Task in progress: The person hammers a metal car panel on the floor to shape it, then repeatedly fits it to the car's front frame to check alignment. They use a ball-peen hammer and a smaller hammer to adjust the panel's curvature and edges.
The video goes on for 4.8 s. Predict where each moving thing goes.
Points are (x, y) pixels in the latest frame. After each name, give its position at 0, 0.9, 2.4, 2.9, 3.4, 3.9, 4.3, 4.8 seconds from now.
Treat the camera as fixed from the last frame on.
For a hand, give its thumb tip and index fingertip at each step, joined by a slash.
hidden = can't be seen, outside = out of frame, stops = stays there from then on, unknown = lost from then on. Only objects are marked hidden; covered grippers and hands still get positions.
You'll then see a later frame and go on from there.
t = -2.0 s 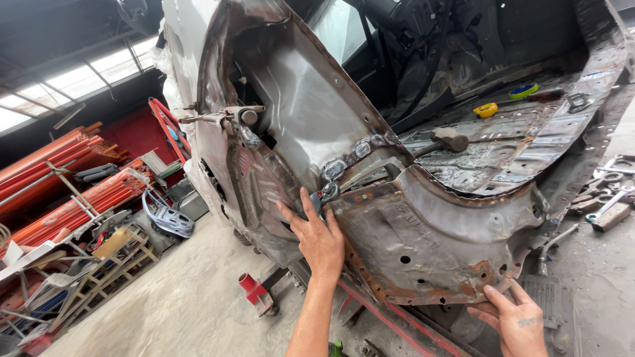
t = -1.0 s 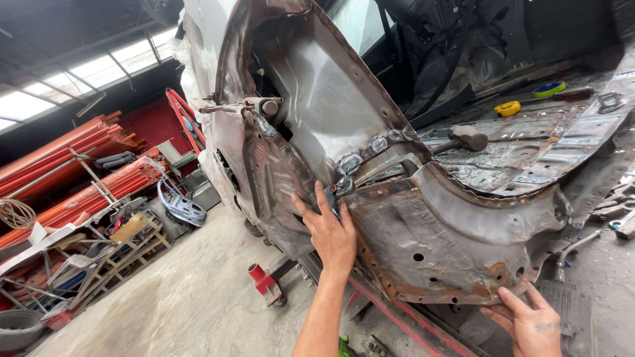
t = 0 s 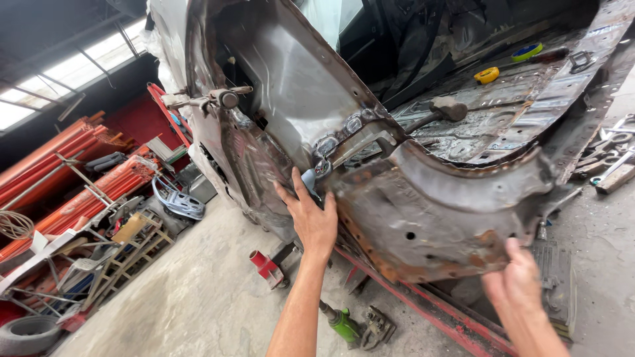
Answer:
rusty curved metal car panel: (437, 213) outside outside outside outside stops
left hand: (329, 194)/(293, 170) outside outside outside outside outside outside outside
right hand: (513, 236)/(505, 224) outside outside outside outside outside outside outside

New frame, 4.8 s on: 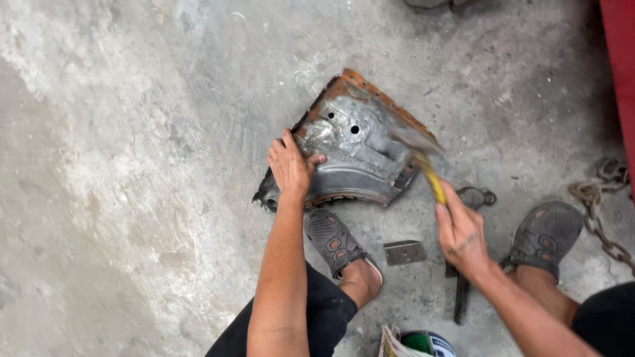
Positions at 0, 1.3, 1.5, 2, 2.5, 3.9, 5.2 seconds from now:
rusty curved metal car panel: (351, 147) (349, 156) (349, 154) (347, 158) (347, 160) (346, 167) (341, 163)
small yellow-handled hammer: (434, 180) (412, 210) (428, 196) (450, 197) (415, 222) (459, 157) (330, 192)
left hand: (323, 158)/(284, 131) (321, 162)/(288, 140) (321, 162)/(288, 141) (322, 165)/(288, 144) (320, 165)/(289, 145) (314, 185)/(267, 164) (341, 182)/(288, 179)
right hand: (433, 207)/(437, 185) (426, 225)/(430, 205) (435, 222)/(439, 203) (438, 217)/(441, 200) (428, 227)/(436, 223) (470, 184)/(479, 164) (353, 195)/(348, 167)

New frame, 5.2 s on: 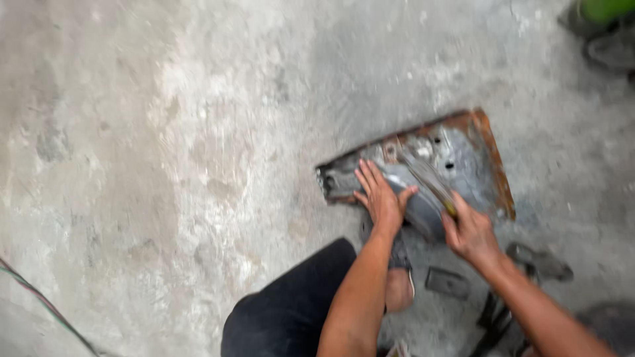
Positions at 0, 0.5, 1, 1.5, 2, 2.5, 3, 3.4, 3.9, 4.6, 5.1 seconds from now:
rusty curved metal car panel: (429, 174) (431, 171) (425, 173) (422, 153) (607, 284) hidden hidden hidden hidden hidden hidden
small yellow-handled hammer: (442, 196) (427, 178) (545, 207) (616, 262) (616, 262) (616, 262) (616, 262) (616, 262) hidden hidden hidden
left hand: (419, 190)/(368, 165) (418, 192)/(371, 163) (419, 203)/(384, 186) (411, 170)/(408, 161) (445, 355)/(467, 328) unknown
right hand: (443, 208)/(452, 180) (436, 205)/(442, 191) (533, 234)/(542, 225) (598, 294)/(612, 275) unknown

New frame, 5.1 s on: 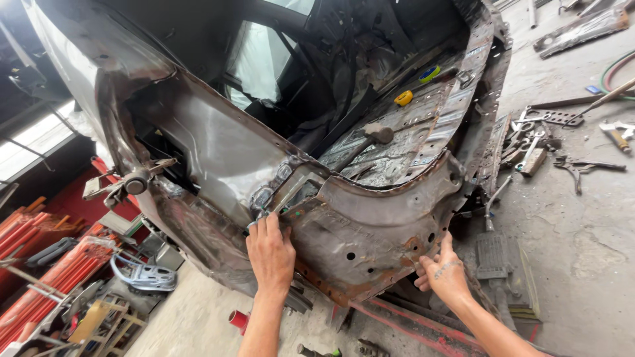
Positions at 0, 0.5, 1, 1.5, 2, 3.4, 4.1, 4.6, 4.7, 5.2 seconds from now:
left hand: (288, 229)/(275, 212) (253, 224)/(256, 214) (281, 229)/(272, 223) (278, 230)/(271, 227) (276, 232)/(270, 229) (287, 227)/(273, 223) (240, 238)/(240, 231) (269, 235)/(266, 231) (268, 237)/(267, 233) (269, 243)/(265, 239)

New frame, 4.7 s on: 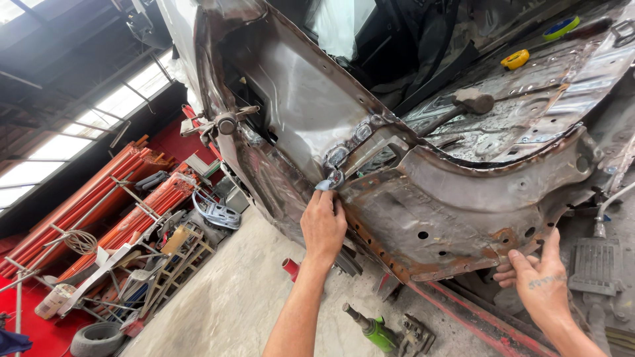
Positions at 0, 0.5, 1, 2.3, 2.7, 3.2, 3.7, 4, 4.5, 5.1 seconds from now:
left hand: (337, 200)/(336, 195) (337, 206)/(333, 201) (383, 182)/(355, 159) (412, 173)/(377, 149) (412, 172)/(379, 149) (415, 168)/(383, 148) (415, 164)/(382, 144) (361, 198)/(346, 175) (353, 211)/(301, 198) (356, 211)/(306, 194)

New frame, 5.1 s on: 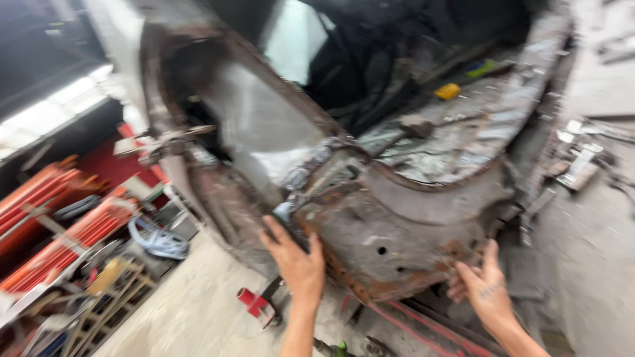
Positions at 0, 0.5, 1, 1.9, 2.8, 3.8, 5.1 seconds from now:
rusty curved metal car panel: (407, 228) (409, 225) (409, 224) (405, 231) (404, 233) (389, 232) (397, 233)
left hand: (314, 233)/(263, 218) (315, 233)/(266, 216) (315, 234)/(266, 217) (305, 235)/(289, 211) (309, 245)/(265, 222) (310, 252)/(276, 222) (312, 246)/(280, 218)
right hand: (460, 261)/(493, 239) (463, 261)/(498, 241) (462, 263)/(492, 236) (452, 271)/(473, 243) (455, 269)/(484, 243) (451, 268)/(487, 241) (452, 260)/(485, 238)

